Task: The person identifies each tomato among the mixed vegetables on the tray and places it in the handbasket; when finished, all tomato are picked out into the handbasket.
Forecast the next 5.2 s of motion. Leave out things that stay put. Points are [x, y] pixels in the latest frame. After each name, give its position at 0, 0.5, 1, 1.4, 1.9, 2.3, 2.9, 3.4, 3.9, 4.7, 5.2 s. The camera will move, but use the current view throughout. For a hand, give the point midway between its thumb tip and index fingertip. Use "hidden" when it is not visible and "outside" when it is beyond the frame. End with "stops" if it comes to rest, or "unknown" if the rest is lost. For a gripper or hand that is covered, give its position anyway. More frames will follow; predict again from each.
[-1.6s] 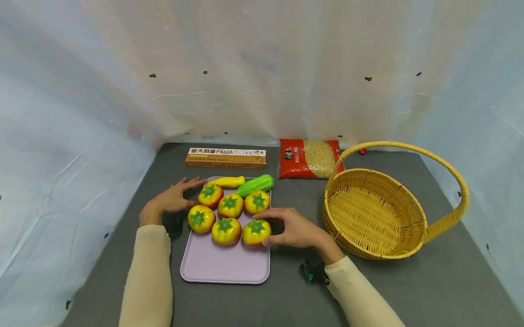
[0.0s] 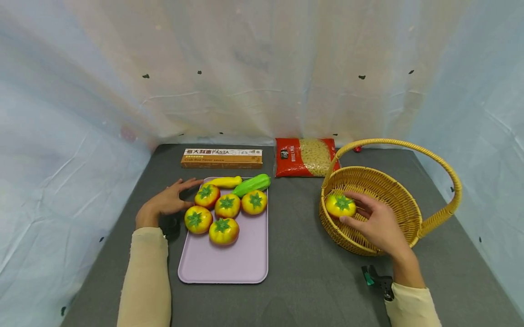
red-yellow tomato: [341, 205] [339, 190] stops
red-yellow tomato: [254, 203] [254, 203] [254, 203] [254, 203] [254, 202] [254, 204] [255, 204] [261, 206] [313, 215] [376, 232] [358, 229]
right hand: [339, 207] [330, 201] [280, 197] [257, 197] [255, 199] [252, 202] [252, 203] [261, 204] [316, 215] [377, 228] [358, 225]

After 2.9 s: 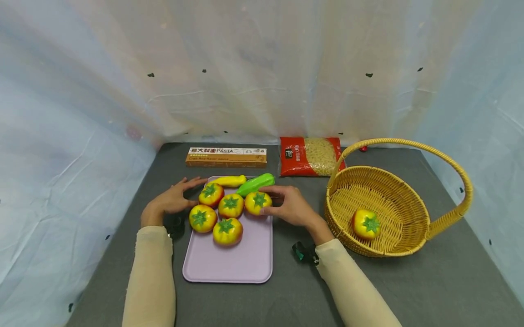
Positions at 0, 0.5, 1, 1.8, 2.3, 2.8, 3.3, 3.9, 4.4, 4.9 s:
red-yellow tomato: [259, 203] [265, 206] [318, 216] [381, 234] [363, 231] [347, 220] [343, 219] stops
right hand: [256, 202] [265, 204] [321, 215] [383, 230] [364, 226] [346, 217] [330, 207] [247, 222] [228, 229] [222, 236]

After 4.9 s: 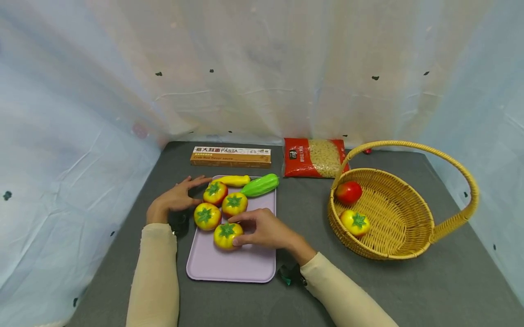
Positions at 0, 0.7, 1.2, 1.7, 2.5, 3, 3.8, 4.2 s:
red-yellow tomato: [228, 236] [303, 222] [382, 234] [365, 230] [357, 230] stops
right hand: [226, 235] [305, 219] [385, 230] [366, 226] [363, 213] [311, 202] [235, 197] [235, 200]

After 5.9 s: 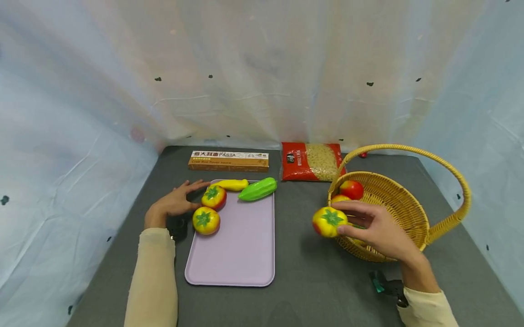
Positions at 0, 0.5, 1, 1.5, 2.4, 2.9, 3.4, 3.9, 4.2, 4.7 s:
red-yellow tomato: [330, 222] [387, 235] [377, 238] [363, 234] [368, 235] stops
right hand: [332, 219] [388, 231] [378, 233] [363, 231] [349, 212] [275, 211] [225, 212] [207, 221] [204, 220] [203, 225]

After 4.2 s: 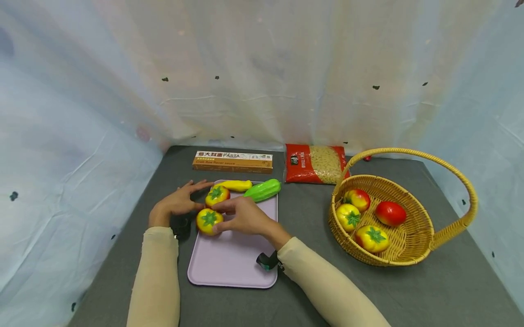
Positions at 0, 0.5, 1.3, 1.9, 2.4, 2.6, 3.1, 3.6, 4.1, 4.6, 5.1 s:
red-yellow tomato: [210, 222] [210, 228] [279, 221] [379, 227] [407, 243] [402, 243] [374, 240] [378, 244] [383, 243] stops
right hand: [208, 219] [207, 225] [279, 219] [380, 226] [403, 241] [399, 241] [372, 237] [377, 237] [379, 220] [336, 196] [268, 184]

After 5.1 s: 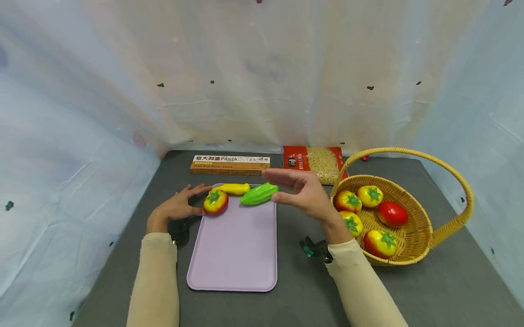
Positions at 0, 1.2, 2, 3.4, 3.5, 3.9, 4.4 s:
red-yellow tomato: [215, 203] [215, 203] [216, 206] [301, 194] [319, 191] [366, 197] [378, 205]
right hand: [264, 186] [213, 196] [214, 200] [302, 191] [320, 190] [369, 196] [380, 203]

